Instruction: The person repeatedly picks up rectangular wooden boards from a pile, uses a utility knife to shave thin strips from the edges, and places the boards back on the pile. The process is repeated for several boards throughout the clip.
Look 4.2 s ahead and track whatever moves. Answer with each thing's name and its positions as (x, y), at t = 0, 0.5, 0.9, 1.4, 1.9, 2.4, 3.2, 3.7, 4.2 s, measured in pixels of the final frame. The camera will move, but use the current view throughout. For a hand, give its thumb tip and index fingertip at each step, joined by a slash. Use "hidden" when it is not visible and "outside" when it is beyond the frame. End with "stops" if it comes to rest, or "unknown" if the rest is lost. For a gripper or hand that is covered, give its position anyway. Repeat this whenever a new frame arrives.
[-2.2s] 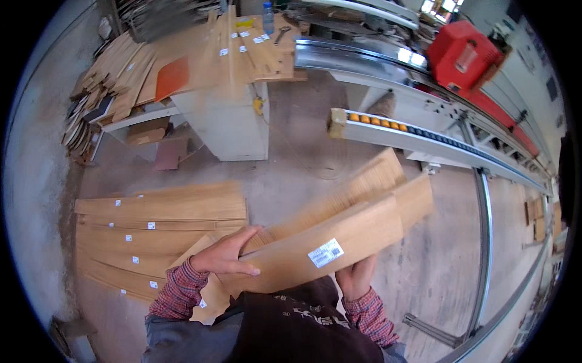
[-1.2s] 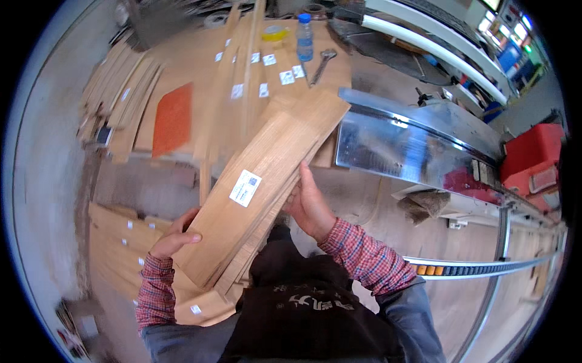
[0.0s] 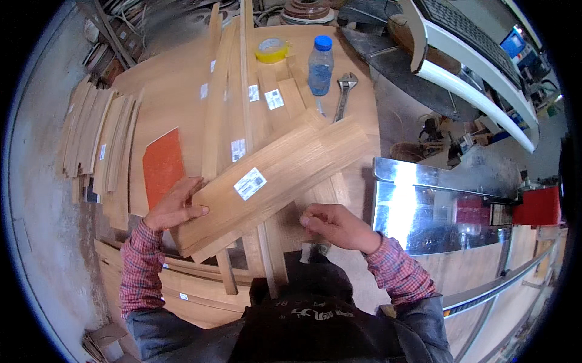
stack of wooden boards: (277, 186) (236, 213) (242, 207) (266, 175) (276, 161) (278, 169) stops
labelled wooden board: (253, 186) (199, 225) (205, 220) (249, 167) (265, 166) (302, 193) (426, 260) (428, 250) (416, 318)
utility knife: (320, 106) (314, 105) (311, 104) (308, 104) (352, 81) (475, 187) (465, 265) (459, 257) (437, 316)
left hand: (204, 209)/(198, 180) (245, 243)/(217, 206) (246, 230)/(227, 204) (264, 193)/(244, 155) (268, 188)/(253, 144) (300, 228)/(287, 169) (401, 276)/(433, 247) (399, 267)/(438, 235) (406, 320)/(401, 307)
right hand: (301, 217)/(305, 225) (337, 108)/(339, 110) (327, 134)/(322, 131) (312, 112)/(315, 115) (354, 87)/(358, 88) (483, 181)/(479, 182) (456, 267)/(453, 261) (449, 262)/(447, 254) (432, 320)/(433, 311)

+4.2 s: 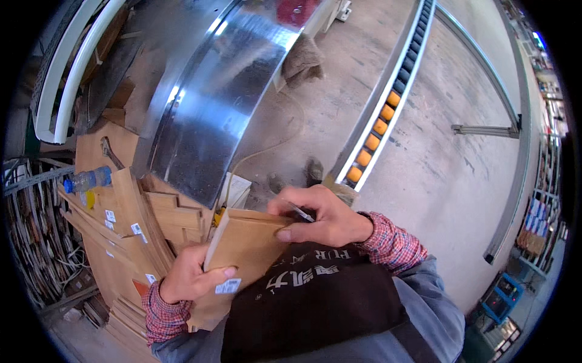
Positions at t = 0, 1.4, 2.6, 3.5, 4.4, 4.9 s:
labelled wooden board: (235, 268) (430, 229) (430, 237) (446, 271) (432, 268) (443, 268)
utility knife: (301, 213) (456, 230) (460, 233) (460, 218) (447, 221) (457, 218)
left hand: (231, 275)/(234, 253) (431, 247)/(425, 213) (434, 229)/(425, 229) (461, 244)/(456, 249) (443, 242)/(441, 244) (450, 244)/(440, 242)
right hand: (280, 241)/(277, 218) (455, 234)/(449, 226) (460, 238)/(455, 237) (459, 234)/(451, 221) (449, 234)/(448, 226) (460, 211)/(454, 211)

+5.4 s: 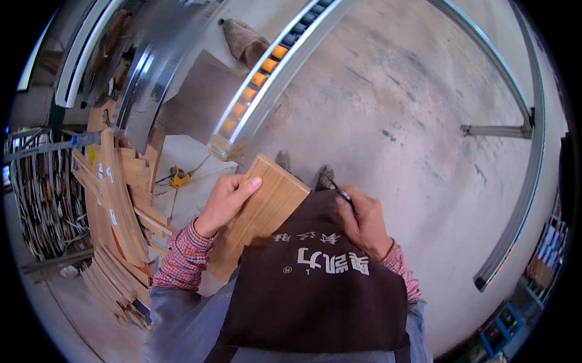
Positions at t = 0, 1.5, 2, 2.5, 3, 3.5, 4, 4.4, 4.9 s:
labelled wooden board: (257, 216) (282, 206) (288, 203) (304, 207) (312, 207) (316, 199) (327, 220) (313, 206) (314, 207)
utility knife: (341, 191) (330, 204) (333, 204) (343, 206) (343, 201) (342, 203) (345, 175) (372, 168) (357, 171)
left hand: (260, 180)/(260, 198) (276, 186)/(281, 190) (281, 184)/(286, 188) (300, 185)/(298, 196) (316, 183)/(311, 196) (317, 176)/(307, 183) (336, 196)/(322, 202) (317, 176)/(318, 197) (323, 175)/(325, 198)
right hand: (340, 204)/(340, 190) (339, 212)/(339, 198) (339, 210)/(342, 202) (344, 209)/(349, 202) (345, 199)/(350, 197) (345, 205)/(349, 198) (339, 183)/(344, 181) (364, 169)/(360, 178) (341, 183)/(333, 177)

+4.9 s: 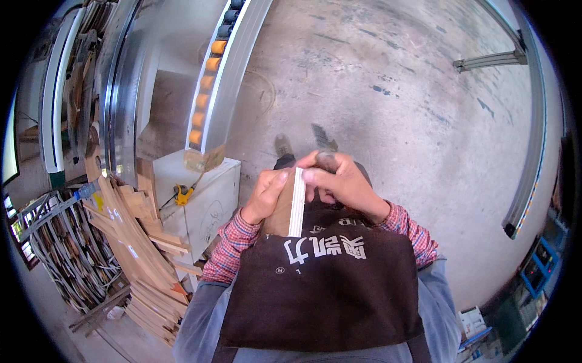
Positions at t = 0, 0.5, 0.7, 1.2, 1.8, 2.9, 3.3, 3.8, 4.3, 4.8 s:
labelled wooden board: (286, 206) (282, 201) (293, 206) (306, 220) (296, 195) (303, 204) (305, 206) (298, 207) (304, 199) (295, 200)
utility knife: (325, 154) (311, 219) (317, 203) (330, 142) (321, 211) (321, 201) (324, 176) (328, 180) (334, 159) (348, 156)
left hand: (285, 170)/(300, 190) (269, 168)/(269, 185) (283, 171)/(280, 189) (306, 186)/(295, 199) (285, 159)/(282, 180) (299, 163)/(295, 185) (301, 167)/(296, 186) (292, 168)/(285, 189) (300, 158)/(295, 180) (287, 156)/(299, 179)
right hand: (305, 174)/(299, 168) (320, 213)/(326, 205) (326, 202)/(332, 197) (336, 156)/(340, 154) (333, 201)/(340, 196) (334, 190)/(343, 186) (336, 172)/(343, 167) (338, 176)/(344, 169) (345, 161)/(350, 154) (341, 145)/(324, 148)

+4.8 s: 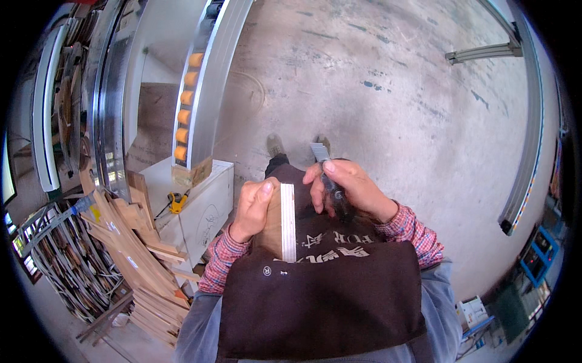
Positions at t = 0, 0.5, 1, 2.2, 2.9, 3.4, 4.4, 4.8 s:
labelled wooden board: (277, 223) (283, 222) (284, 222) (286, 229) (285, 238) (284, 232) (209, 254) (179, 261)
utility knife: (329, 180) (328, 215) (303, 246) (303, 219) (344, 180) (291, 255) (163, 295) (105, 263)
left hand: (267, 181)/(281, 201) (260, 191)/(275, 201) (267, 193)/(273, 209) (273, 193)/(271, 212) (270, 204)/(268, 221) (266, 210)/(266, 227) (133, 281)/(154, 283) (123, 268)/(131, 271)
right hand: (322, 169)/(305, 170) (314, 220)/(307, 209) (320, 235)/(320, 229) (314, 214)/(319, 210) (340, 172)/(343, 169) (304, 236)/(310, 238) (162, 297)/(157, 282) (114, 274)/(113, 267)

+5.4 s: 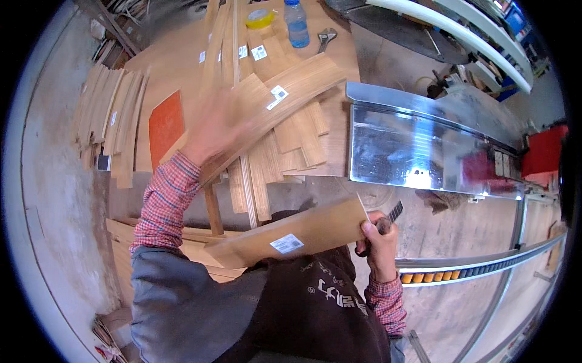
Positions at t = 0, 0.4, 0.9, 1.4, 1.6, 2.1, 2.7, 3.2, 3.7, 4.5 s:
labelled wooden board: (291, 236) (312, 204) (381, 149) (390, 139) stops
labelled wooden board: (232, 113) (231, 124) (249, 133) (306, 233) (323, 255) (344, 267) (349, 314) (361, 311) (378, 314) (361, 318)
utility knife: (382, 227) (423, 215) (459, 185) (466, 225) (447, 264) (432, 315) (410, 356) (410, 354) (413, 350) (402, 356)
left hand: (248, 122)/(232, 87) (252, 124)/(240, 90) (250, 185)/(236, 105) (340, 289)/(346, 226) (370, 307)/(385, 258) (420, 299)/(396, 300) (404, 341)/(385, 344) (405, 337)/(400, 333) (420, 324)/(406, 329) (406, 334)/(393, 332)
right hand: (364, 222)/(361, 223) (419, 197)/(412, 202) (467, 151)/(459, 158) (457, 219)/(452, 211) (441, 264)/(433, 256) (433, 312)/(424, 308) (408, 356)/(403, 355) (410, 352)/(404, 353) (411, 349)/(407, 349) (405, 352)/(399, 353)

